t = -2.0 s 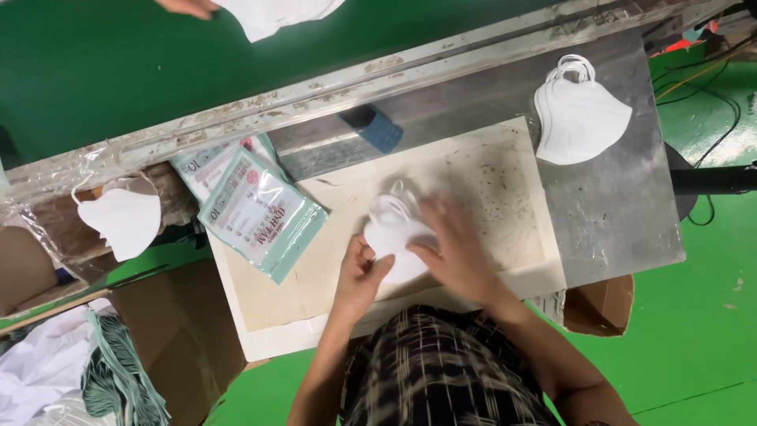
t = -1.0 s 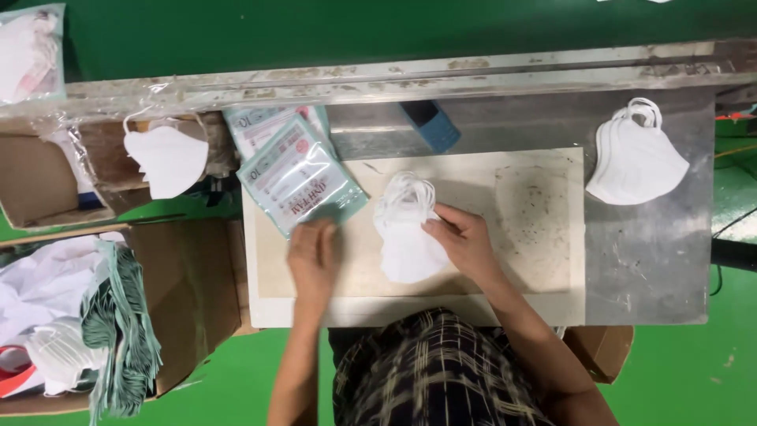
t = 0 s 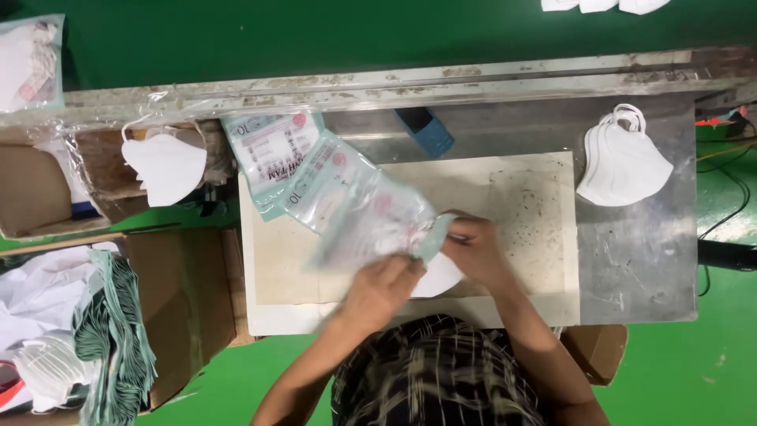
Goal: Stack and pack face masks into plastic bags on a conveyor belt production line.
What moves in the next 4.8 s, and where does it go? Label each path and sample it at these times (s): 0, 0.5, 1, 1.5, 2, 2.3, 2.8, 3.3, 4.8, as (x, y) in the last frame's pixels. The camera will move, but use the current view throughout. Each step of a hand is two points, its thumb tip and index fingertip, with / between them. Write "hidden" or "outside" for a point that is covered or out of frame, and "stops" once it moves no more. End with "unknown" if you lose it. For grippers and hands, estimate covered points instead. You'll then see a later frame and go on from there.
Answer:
stack of white face masks: (428, 258) (395, 221) (401, 252) (391, 262) (393, 265) (390, 253) outside stops
teal and clear plastic mask bag: (373, 225) (306, 226) (374, 255) (390, 261) (390, 264) (390, 247) outside stops
stack of white face masks: hidden outside outside outside outside outside outside outside (442, 224)
small bunch of white face masks: (166, 167) (166, 167) (166, 167) (166, 167) (166, 167) (166, 167) (163, 159) (163, 143) (161, 152)
left hand: (414, 280)/(417, 268) (376, 246)/(360, 219) (435, 356)/(427, 331) (362, 268)/(359, 251) (371, 276)/(370, 258) (349, 235)/(355, 219) (166, 203)/(156, 173) (174, 153)/(177, 143) (437, 249)/(416, 198)
right hand: (429, 238)/(424, 229) (422, 251)/(426, 203) (440, 254)/(435, 243) (439, 259)/(421, 230) (421, 257)/(426, 242) (415, 238)/(415, 220) (486, 222)/(497, 188) (477, 223)/(479, 196) (429, 242)/(455, 171)

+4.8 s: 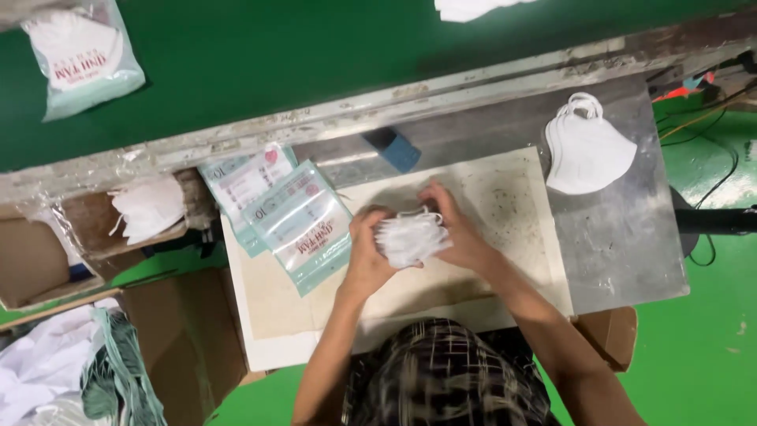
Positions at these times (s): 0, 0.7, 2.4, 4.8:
stack of white face masks: (412, 238) (385, 314) (368, 282) (341, 294)
teal and clear plastic mask bag: (302, 227) (302, 227) (320, 217) (340, 285)
left hand: (422, 259)/(393, 214) (404, 295)/(396, 277) (335, 283)/(334, 280) (300, 282)/(304, 269)
right hand: (413, 254)/(428, 182) (498, 209)/(473, 177) (377, 260)/(371, 253) (403, 277)/(402, 263)

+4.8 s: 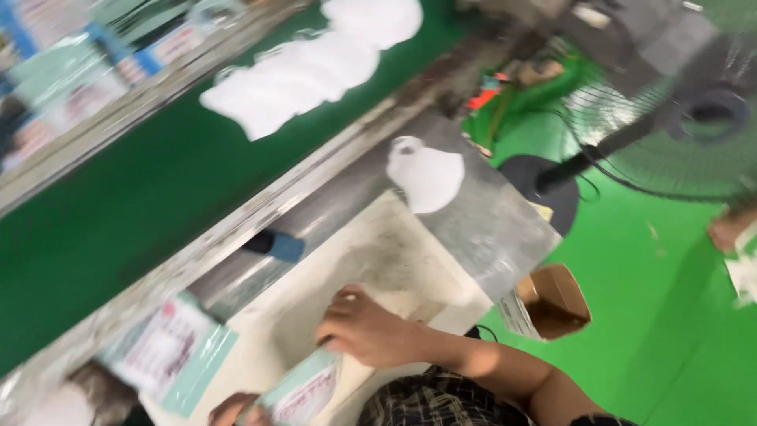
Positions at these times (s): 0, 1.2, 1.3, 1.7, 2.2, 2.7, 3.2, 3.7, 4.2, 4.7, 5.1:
stack of white face masks: (307, 399) outside stops
teal and clear plastic mask bag: (302, 391) outside stops
stack of white face masks: (290, 83) (290, 83) (290, 83) (292, 73) (237, 169) (319, 311) (315, 304) (274, 368) (315, 345) (293, 354) (292, 337)
left hand: (264, 409)/(263, 395) (100, 296)/(51, 288) (153, 239)/(113, 228) (243, 95)/(194, 109) (237, 197)/(221, 176) (332, 333)/(282, 303) (337, 334)/(280, 309) (302, 403)/(287, 383) (303, 380)/(294, 373) (304, 355)/(273, 346) (223, 387)/(210, 371)
right hand: (323, 355)/(320, 343) (346, 258)/(337, 231) (350, 218)/(343, 189) (330, 86)/(339, 66) (283, 163)/(258, 110) (334, 309)/(315, 248) (331, 318)/(308, 255) (334, 268)/(321, 251) (322, 318)/(305, 302) (311, 335)/(289, 326) (299, 316)/(291, 309)

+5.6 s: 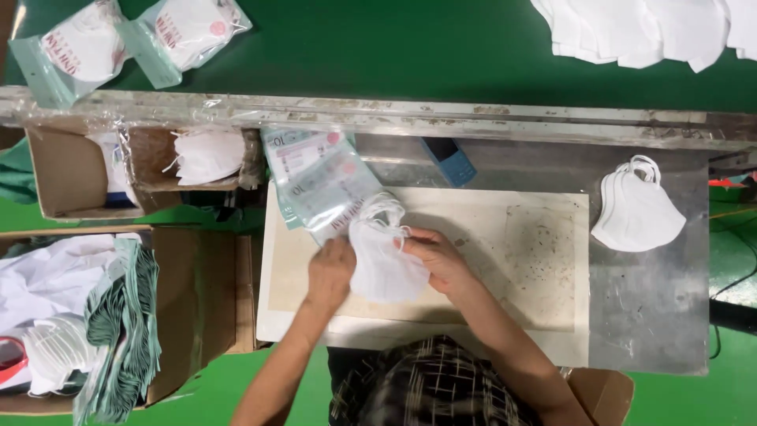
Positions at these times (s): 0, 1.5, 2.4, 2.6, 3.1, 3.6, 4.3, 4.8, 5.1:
stack of white face masks: (386, 254) (406, 265) (410, 275) (412, 275) (433, 275) (382, 200) (301, 5) stops
teal and clear plastic mask bag: (337, 195) (380, 267) (409, 270) (411, 271) (433, 274) (383, 186) (300, 19) stops
stack of white face masks: hidden hidden hidden hidden (645, 10) (645, 10) (637, 12) (601, 111) (474, 229)
left hand: (344, 258)/(346, 246) (442, 334)/(443, 330) (384, 268)/(385, 257) (388, 271)/(388, 257) (415, 280)/(419, 264) (314, 192)/(321, 198) (556, 3)/outside (527, 132)/(535, 82) (447, 272)/(452, 201)
right hand: (399, 240)/(393, 235) (435, 266)/(428, 254) (460, 258)/(461, 253) (464, 259)/(466, 255) (453, 274)/(454, 263) (524, 209)/(549, 171) (680, 53)/(696, 36) (623, 128)/(687, 54) (482, 244)/(499, 187)

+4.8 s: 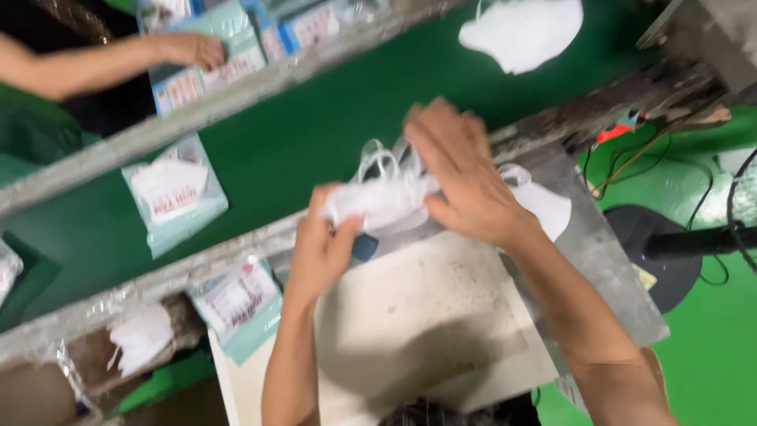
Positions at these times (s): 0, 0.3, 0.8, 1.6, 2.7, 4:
stack of white face masks: (378, 199) (372, 308) (363, 319) outside (341, 350) (339, 351)
teal and clear plastic mask bag: (239, 305) (239, 305) (239, 305) (239, 305) (239, 305) (262, 324)
left hand: (359, 220)/(344, 181) (380, 349)/(349, 288) (381, 348)/(343, 305) (340, 373)/(332, 348) (358, 357)/(323, 331) (301, 366)/(299, 358)
right hand: (426, 186)/(418, 131) (399, 309)/(388, 254) (379, 342)/(372, 267) (419, 291)/(402, 251) (353, 370)/(344, 290) (352, 330)/(349, 322)

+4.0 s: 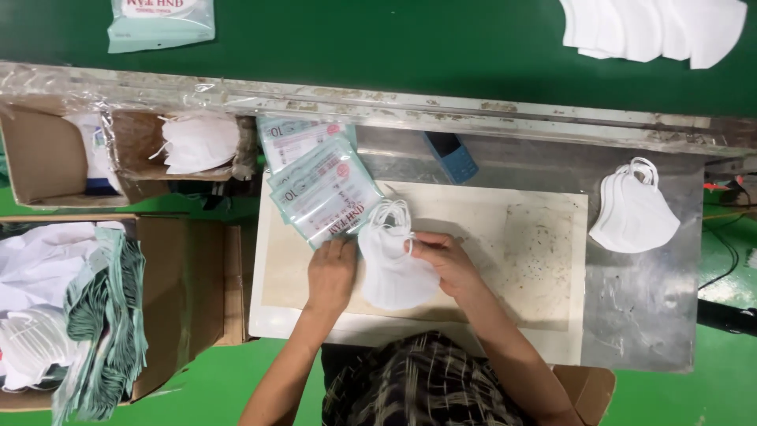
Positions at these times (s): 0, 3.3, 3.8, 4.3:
stack of white face masks: (395, 260) hidden hidden (380, 188)
teal and clear plastic mask bag: (331, 199) hidden hidden (379, 180)
left hand: (348, 256)/(351, 248) (341, 298)/(340, 283) unknown

